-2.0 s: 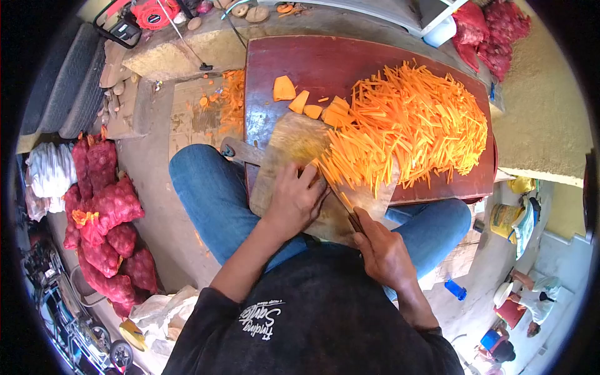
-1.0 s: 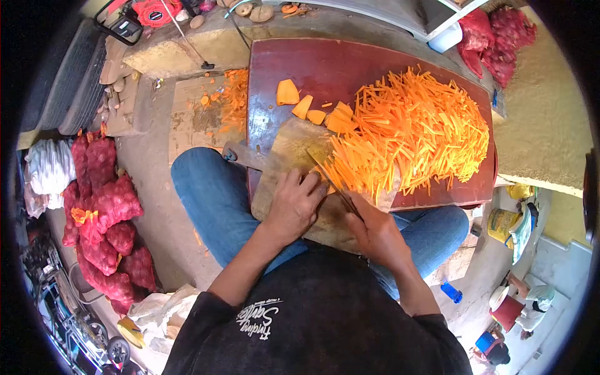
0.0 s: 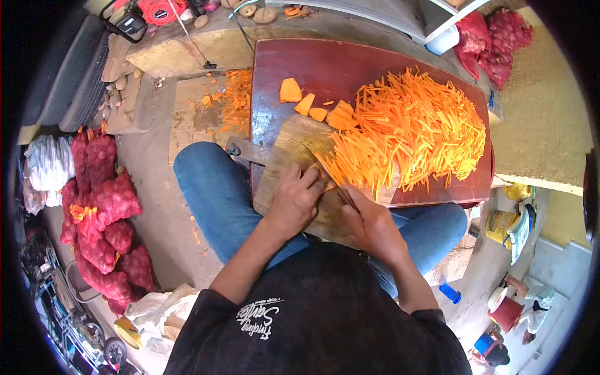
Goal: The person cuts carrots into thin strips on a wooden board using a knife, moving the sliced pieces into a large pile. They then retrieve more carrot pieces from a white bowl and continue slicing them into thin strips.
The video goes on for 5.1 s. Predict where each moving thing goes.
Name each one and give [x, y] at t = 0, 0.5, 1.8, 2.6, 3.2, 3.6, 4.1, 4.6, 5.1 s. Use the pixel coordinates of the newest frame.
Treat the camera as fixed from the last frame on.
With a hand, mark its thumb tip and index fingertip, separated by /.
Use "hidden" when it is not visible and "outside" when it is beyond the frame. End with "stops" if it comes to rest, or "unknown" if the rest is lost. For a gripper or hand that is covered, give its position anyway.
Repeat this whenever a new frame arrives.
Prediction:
kitchen knife: [336, 182] [334, 186] [327, 189] [330, 200] [323, 186] [325, 188] [323, 190] [326, 193] [327, 201]
carrot piece: [324, 179] [322, 181] [318, 185] [316, 186] [318, 188] stops
left hand: [312, 198]/[323, 184] [312, 198]/[320, 184] [308, 196]/[313, 189] [305, 196]/[311, 187] [305, 195]/[311, 188] stops
right hand: [344, 209]/[344, 184] [343, 214]/[344, 191] [338, 217]/[338, 196] [337, 228]/[339, 205] [334, 213]/[333, 190] [334, 217]/[334, 196] [332, 216]/[332, 196] [336, 222]/[335, 201] [336, 228]/[337, 209]

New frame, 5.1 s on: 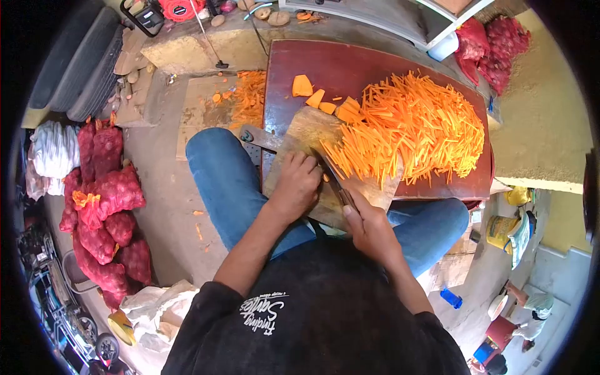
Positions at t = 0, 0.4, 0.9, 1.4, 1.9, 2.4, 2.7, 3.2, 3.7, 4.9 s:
kitchen knife: [336, 184] [336, 181] [335, 183] [346, 191] [370, 166] [373, 179] [359, 183] [368, 181] [364, 185] [351, 187]
carrot piece: [347, 112] [347, 112] [347, 112] [347, 112] [347, 112] [347, 112] [347, 112] [347, 112] [347, 108] [335, 92]
left hand: [314, 183]/[316, 176] [313, 184]/[316, 177] [316, 179]/[318, 174] [318, 158]/[316, 156] [320, 153]/[318, 145] [370, 158]/[374, 122] [359, 137]/[357, 106] [365, 159]/[376, 117] [362, 151]/[373, 114] [346, 97]/[352, 86]
right hand: [345, 209]/[345, 192] [345, 209]/[345, 188] [342, 207]/[344, 184] [360, 217]/[359, 199] [385, 195]/[388, 174] [385, 207]/[387, 193] [371, 211]/[375, 197] [381, 210]/[383, 192] [379, 214]/[381, 200] [361, 217]/[369, 204]

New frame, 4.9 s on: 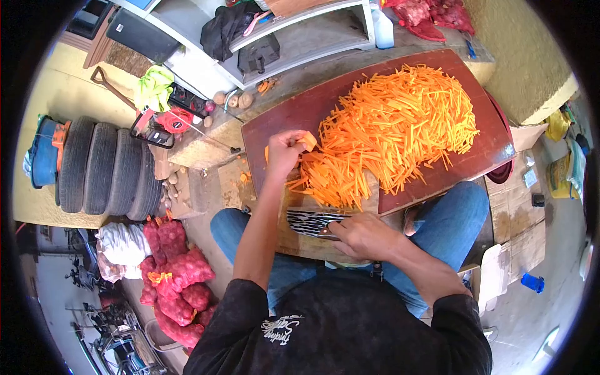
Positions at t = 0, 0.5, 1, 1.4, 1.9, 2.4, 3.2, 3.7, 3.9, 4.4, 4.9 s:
kitchen knife: [315, 224] [321, 220] [315, 218] [316, 228] [318, 225] [312, 220] [315, 231] [311, 234] [309, 232] [311, 219] [317, 206]
carrot piece: [307, 141] [290, 206] [315, 212] [320, 211] [321, 211] [320, 211] [319, 216] [316, 217] [316, 216] hidden hidden
left hand: [304, 145]/[304, 133] [278, 212]/[274, 206] [308, 225]/[303, 218] [309, 228]/[310, 218] [306, 231]/[310, 217] [308, 229]/[309, 215] [304, 232]/[303, 221] [300, 231]/[297, 225] [300, 232]/[297, 225] [298, 224]/[296, 220] [295, 219]/[291, 218]
right hand: [336, 246]/[340, 233] [339, 237]/[336, 221] [329, 240]/[329, 220] [331, 256]/[327, 228] [331, 246]/[326, 221] [327, 244]/[320, 218] [324, 249]/[320, 225] [320, 253]/[316, 229] [320, 254]/[314, 230] [321, 238]/[318, 217] [331, 231]/[329, 209]

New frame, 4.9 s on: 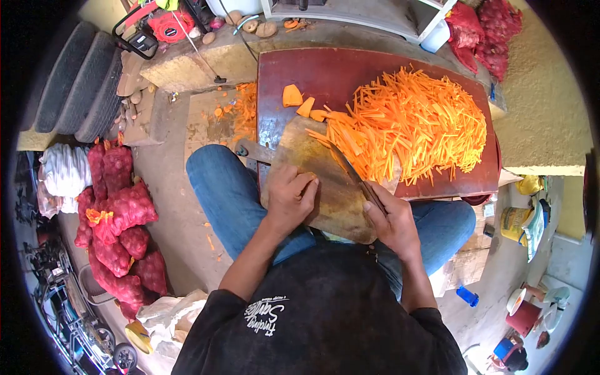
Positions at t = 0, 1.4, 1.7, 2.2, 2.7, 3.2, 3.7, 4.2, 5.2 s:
kitchen knife: [354, 175] [345, 201] [345, 201] [364, 205] [353, 199] [355, 203] [340, 185] [339, 188] [342, 196]
carrot wedge: [306, 107] [310, 100] [310, 99] [309, 164] [320, 182] [328, 174] stops
left hand: [314, 181]/[311, 178] [309, 105]/[311, 93] [309, 105]/[309, 97] [307, 153]/[303, 149] [318, 197]/[321, 176] [326, 192]/[331, 180] [326, 192]/[331, 180] [326, 191]/[331, 180] [319, 193]/[324, 184]
right hand: [364, 207]/[367, 183] [358, 240]/[362, 213] [357, 238]/[361, 213] [372, 237]/[376, 213] [364, 230]/[366, 206] [361, 230]/[365, 205] [347, 209]/[350, 182] [344, 213]/[350, 184] [348, 224]/[350, 198]

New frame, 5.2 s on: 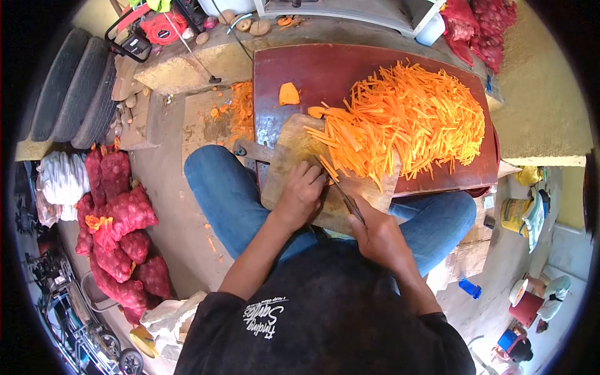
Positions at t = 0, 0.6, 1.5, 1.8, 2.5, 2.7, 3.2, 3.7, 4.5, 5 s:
kitchen knife: [343, 193] [338, 185] [338, 190] [340, 185] [362, 180] [355, 186] [355, 199] [351, 201] [359, 197] [359, 200]
broad carrot chunk: [289, 94] [289, 94] [289, 94] [289, 94] [289, 94] [289, 94] [291, 94] [281, 88] [312, 163] [307, 168]
left hand: [320, 191]/[324, 181] [318, 190]/[323, 181] [318, 195]/[323, 183] [318, 190]/[322, 182] [306, 164]/[303, 154] [294, 120]/[293, 103] [291, 108]/[293, 85] [286, 98]/[283, 90] [306, 173]/[315, 152] [302, 179]/[311, 159]
right hand: [350, 220]/[351, 195] [345, 209]/[344, 187] [349, 218]/[349, 199] [350, 212]/[351, 191] [375, 209]/[376, 187] [369, 218]/[371, 197] [365, 228]/[365, 208] [361, 230]/[362, 210] [370, 228]/[371, 208] [370, 232]/[372, 214]

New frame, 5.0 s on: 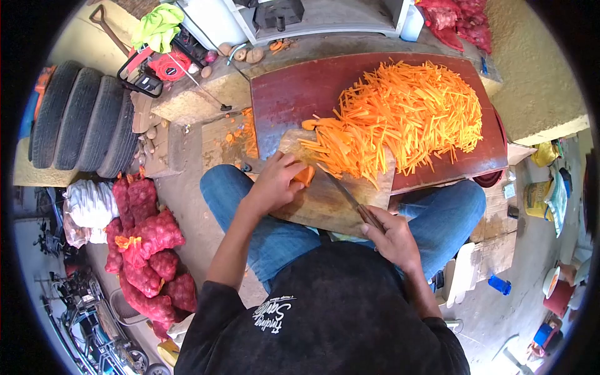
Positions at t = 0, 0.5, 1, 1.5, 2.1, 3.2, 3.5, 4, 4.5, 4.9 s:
kitchen knife: [351, 198] [341, 202] [331, 203] [319, 197] [351, 220] [330, 200] [341, 202] [339, 205] [344, 199] [351, 200]
broad carrot chunk: [304, 175] [315, 188] [308, 188] [310, 189] [312, 192] [306, 186] [313, 185] [313, 188] [313, 191] [319, 193]
left hand: [300, 186]/[305, 167] [310, 201]/[311, 184] [311, 204]/[314, 183] [280, 181]/[279, 176] [309, 177]/[315, 171] [310, 206]/[316, 189] [309, 203]/[316, 187] [332, 180]/[332, 155] [308, 186]/[304, 170] [313, 201]/[322, 182]
right hand: [364, 228]/[366, 211] [347, 222]/[347, 201] [344, 237]/[348, 213] [340, 231]/[337, 205] [369, 253]/[368, 229] [347, 232]/[349, 208] [354, 232]/[357, 207] [360, 231]/[351, 209] [362, 231]/[363, 209] [369, 227]/[366, 211]

